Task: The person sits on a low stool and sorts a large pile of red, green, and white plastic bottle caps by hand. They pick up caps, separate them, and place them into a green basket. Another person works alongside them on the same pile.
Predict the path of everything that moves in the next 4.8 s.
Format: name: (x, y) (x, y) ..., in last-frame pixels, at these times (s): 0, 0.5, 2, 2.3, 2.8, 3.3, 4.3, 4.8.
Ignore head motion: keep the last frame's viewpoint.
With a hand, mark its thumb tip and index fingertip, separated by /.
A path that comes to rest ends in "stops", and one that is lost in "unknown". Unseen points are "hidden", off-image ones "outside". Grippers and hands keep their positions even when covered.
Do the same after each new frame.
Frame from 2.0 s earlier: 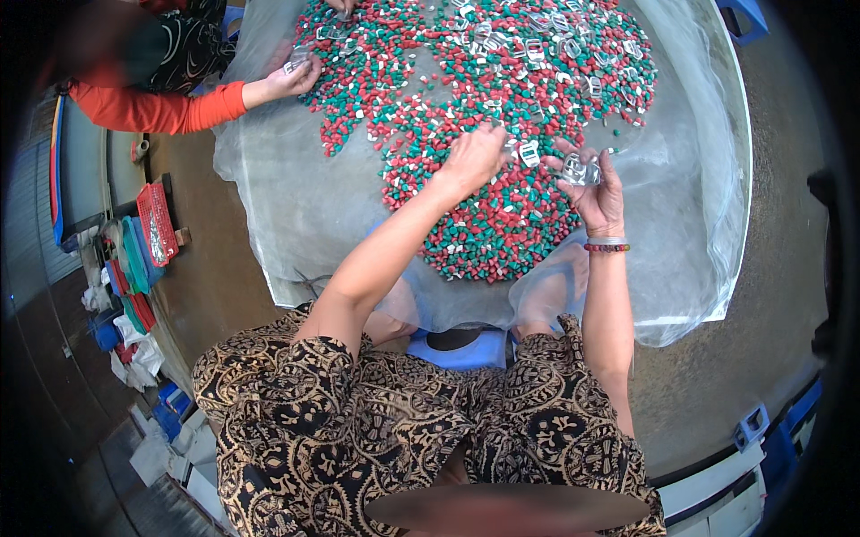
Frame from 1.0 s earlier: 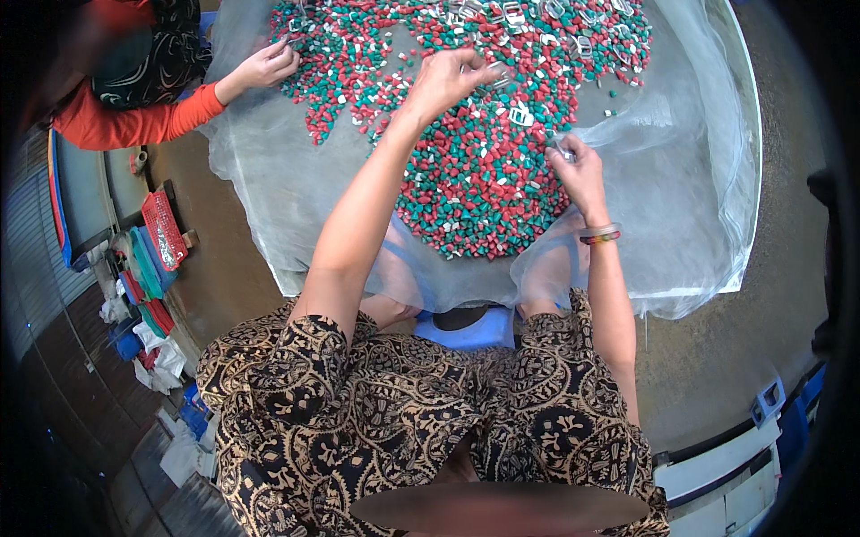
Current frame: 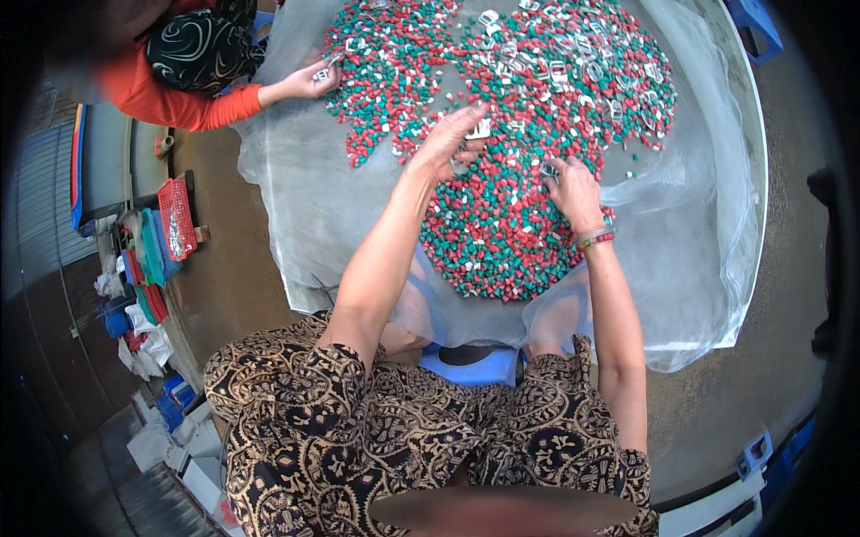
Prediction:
bunch of silver metal buckles: (594, 196) (600, 187) (591, 210) (583, 209) (618, 220) (603, 232) stops
silver metal buckle: (550, 169) (597, 170) hidden hidden hidden hidden hidden hidden
silver metal buckle: (478, 129) (499, 128) hidden hidden hidden hidden hidden hidden
left hand: (483, 106)/(483, 122) (517, 111)/(514, 107) (513, 101)/(507, 94) (547, 139)/(543, 128) (531, 153)/(543, 145) (455, 125)/(454, 116) (449, 163)/(453, 146) (474, 155)/(475, 147)
right hand: (546, 177)/(549, 161) (599, 168)/(599, 175) (608, 188)/(577, 176) (608, 180)/(567, 167) (637, 194)/(620, 178) (625, 208)/(605, 195) (620, 205)/(598, 198) (614, 214)/(601, 205)

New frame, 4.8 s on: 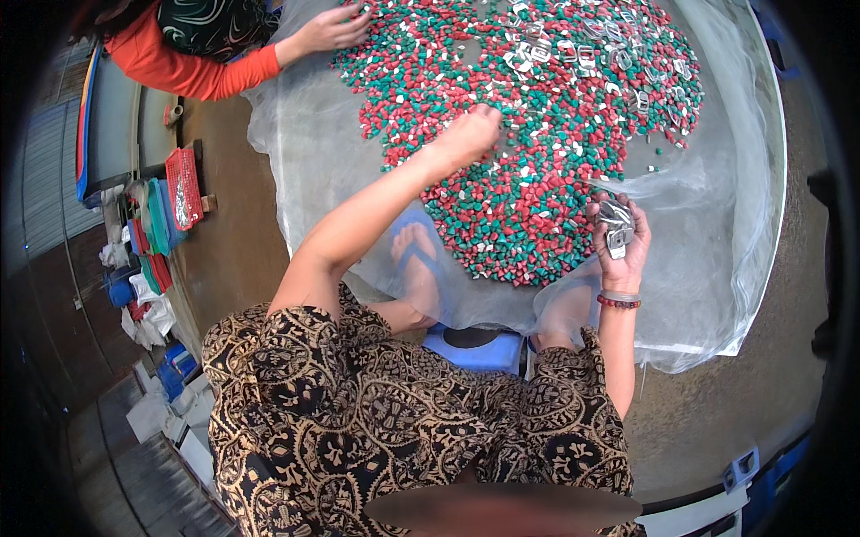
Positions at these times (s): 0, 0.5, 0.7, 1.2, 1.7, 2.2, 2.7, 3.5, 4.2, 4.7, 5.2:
bunch of silver metal buckles: (615, 224) (593, 234) (582, 228) (574, 226) (585, 226) (587, 221) (603, 231) (596, 237) (586, 231) (584, 233) (639, 232)
silver metal buckle: hidden (548, 133) (576, 165) (582, 176) (581, 194) (592, 185) (602, 198) (591, 196) (577, 192) hidden hidden
left hand: (494, 133)/(494, 126) (542, 123)/(543, 130) (571, 154)/(571, 156) (583, 175)/(575, 169) (586, 187)/(577, 178) (584, 185)/(578, 184) (605, 194)/(602, 197) (588, 191)/(583, 189) (579, 193)/(573, 202) (578, 201)/(566, 202) (528, 146)/(537, 133)
right hand: (634, 207)/(621, 197) (609, 201)/(593, 202) (591, 193)/(577, 193) (581, 190)/(576, 192) (597, 192)/(592, 191) (597, 195)/(595, 198) (614, 204)/(611, 208) (601, 198)/(597, 201) (591, 202)/(587, 199) (591, 204)/(586, 204) (651, 215)/(639, 206)

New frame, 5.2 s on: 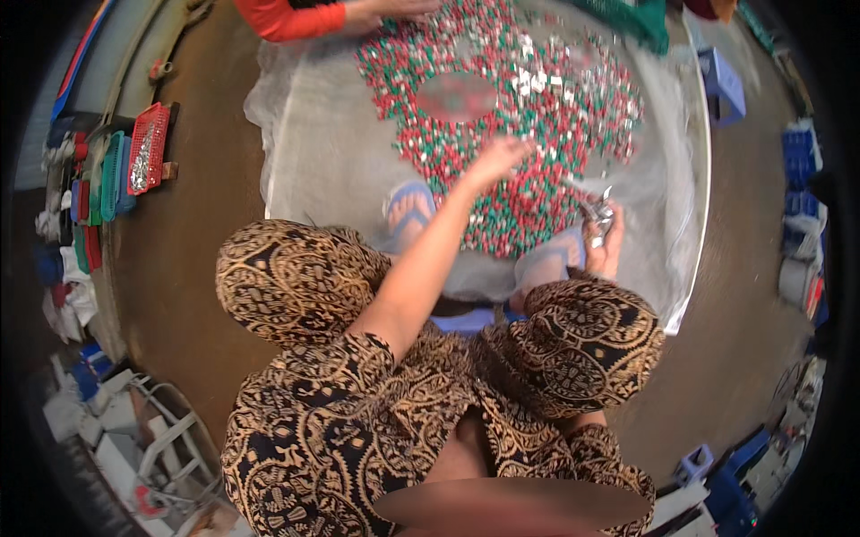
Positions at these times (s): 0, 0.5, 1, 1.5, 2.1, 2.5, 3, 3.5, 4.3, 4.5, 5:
bunch of silver metal buckles: (599, 222) (584, 230) outside hidden hidden hidden hidden hidden hidden hidden hidden
bunch of silver metal buckles: hidden hidden hidden hidden hidden hidden hidden hidden (555, 195) (566, 200) (599, 216)
left hand: (526, 150)/(527, 146) (521, 101)/(530, 69) (499, 153)/(516, 134) (488, 96)/(508, 76) (501, 86)/(503, 79) (549, 123)/(568, 122) (530, 110)/(549, 103) (518, 97)/(512, 76) (504, 151)/(504, 156) (512, 176)/(496, 168) (533, 178)/(531, 167)
right hand: (608, 210)/(599, 204) (591, 208)/(586, 205) (667, 11)/outside (645, 132)/(651, 129) (617, 56)/(615, 44) (616, 51)/(612, 44) (675, 103)/(666, 75) (637, 132)/(636, 123) (553, 198)/(553, 181) (569, 198)/(561, 196) (609, 202)/(595, 191)

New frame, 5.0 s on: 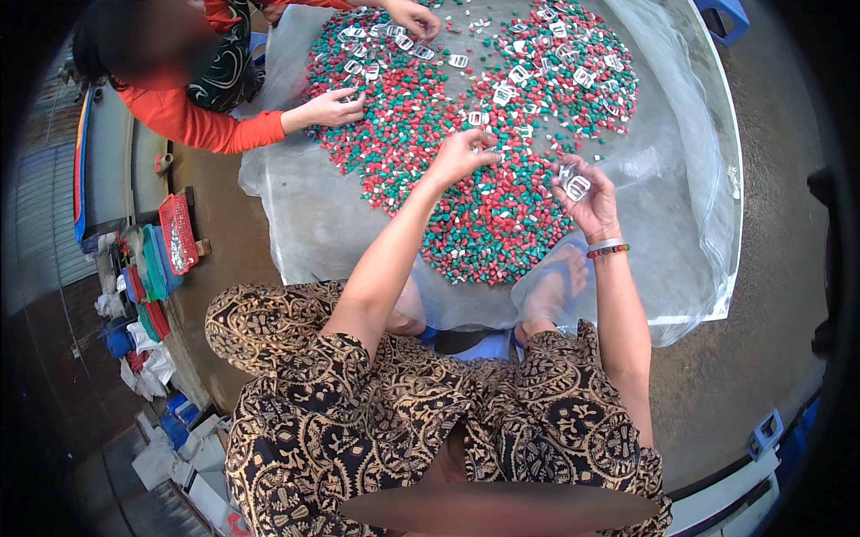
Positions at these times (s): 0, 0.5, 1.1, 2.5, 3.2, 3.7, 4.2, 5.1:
bunch of silver metal buckles: (574, 184) (566, 177) (566, 157) hidden (561, 130) (541, 152) (563, 151) (572, 152)
silver metal buckle: (477, 118) (431, 138) hidden hidden hidden hidden hidden hidden
left hand: (494, 158)/(492, 145) (423, 104)/(439, 109) (471, 127)/(465, 136) (456, 122)/(455, 111) (461, 92)/(454, 71) (496, 85)/(489, 74) (520, 79)/(516, 65) (458, 102)/(461, 83)
right hand: (582, 164)/(561, 155) (571, 154)/(549, 139) (570, 125)/(543, 125) (509, 144)/(517, 119) (578, 109)/(561, 116) (558, 126)/(528, 113) (569, 130)/(554, 121) (589, 124)/(570, 127)

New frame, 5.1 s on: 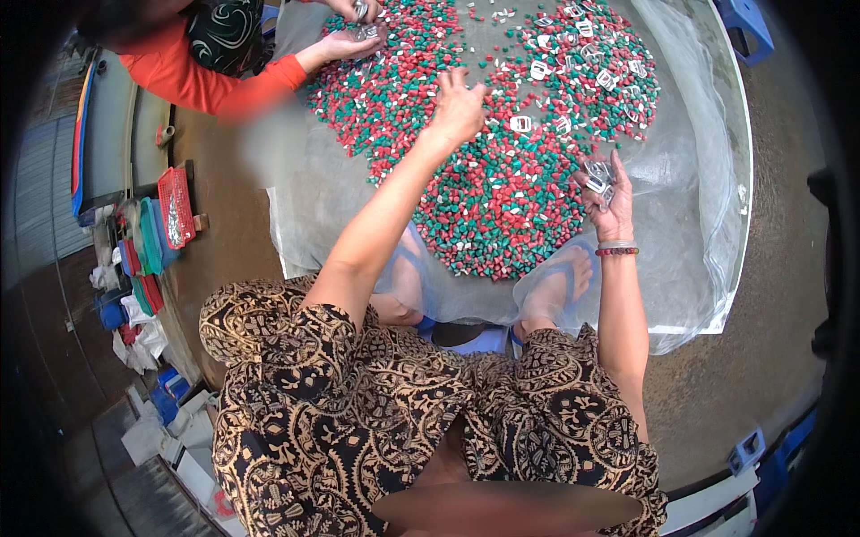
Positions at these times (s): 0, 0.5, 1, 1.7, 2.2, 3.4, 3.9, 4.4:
bunch of silver metal buckles: (599, 183) (611, 188) (616, 189) (619, 189) (623, 196) (600, 194) (611, 191) (618, 165)
silver metal buckle: (539, 70) (539, 70) (539, 70) (539, 70) (539, 70) (539, 70) (534, 99) (528, 132)
left hand: (483, 112)/(487, 92) (518, 109)/(540, 89) (524, 115)/(524, 101) (532, 117)/(530, 107) (541, 92)/(540, 101) (569, 140)/(565, 126) (539, 84)/(540, 71) (528, 109)/(535, 111)
right hand: (620, 155)/(601, 157) (628, 162)/(609, 164) (633, 165)/(617, 166) (633, 172)/(619, 169) (643, 176)/(619, 159) (641, 162)/(587, 152) (624, 165)/(602, 160) (628, 148)/(624, 132)

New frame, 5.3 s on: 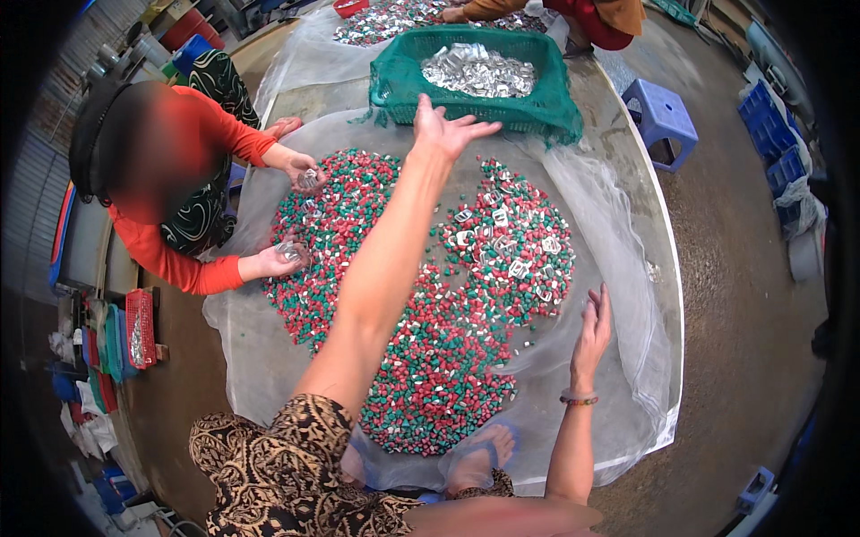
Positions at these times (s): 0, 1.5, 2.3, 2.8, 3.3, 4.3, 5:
bunch of silver metal buckles: hidden hidden (412, 368) (431, 370) (449, 373) (426, 380) hidden
left hand: (422, 91)/(444, 108) (394, 352)/(411, 346) (383, 354)/(380, 339) (391, 364)/(384, 354) (352, 339)/(357, 338) (369, 368)/(370, 370) (378, 361)/(364, 355)
right hand: (587, 302)/(598, 283) (412, 369)/(396, 353) (408, 370)/(405, 355) (422, 394)/(414, 380) (452, 361)/(447, 347) (425, 367)/(426, 367) (392, 385)/(399, 377)

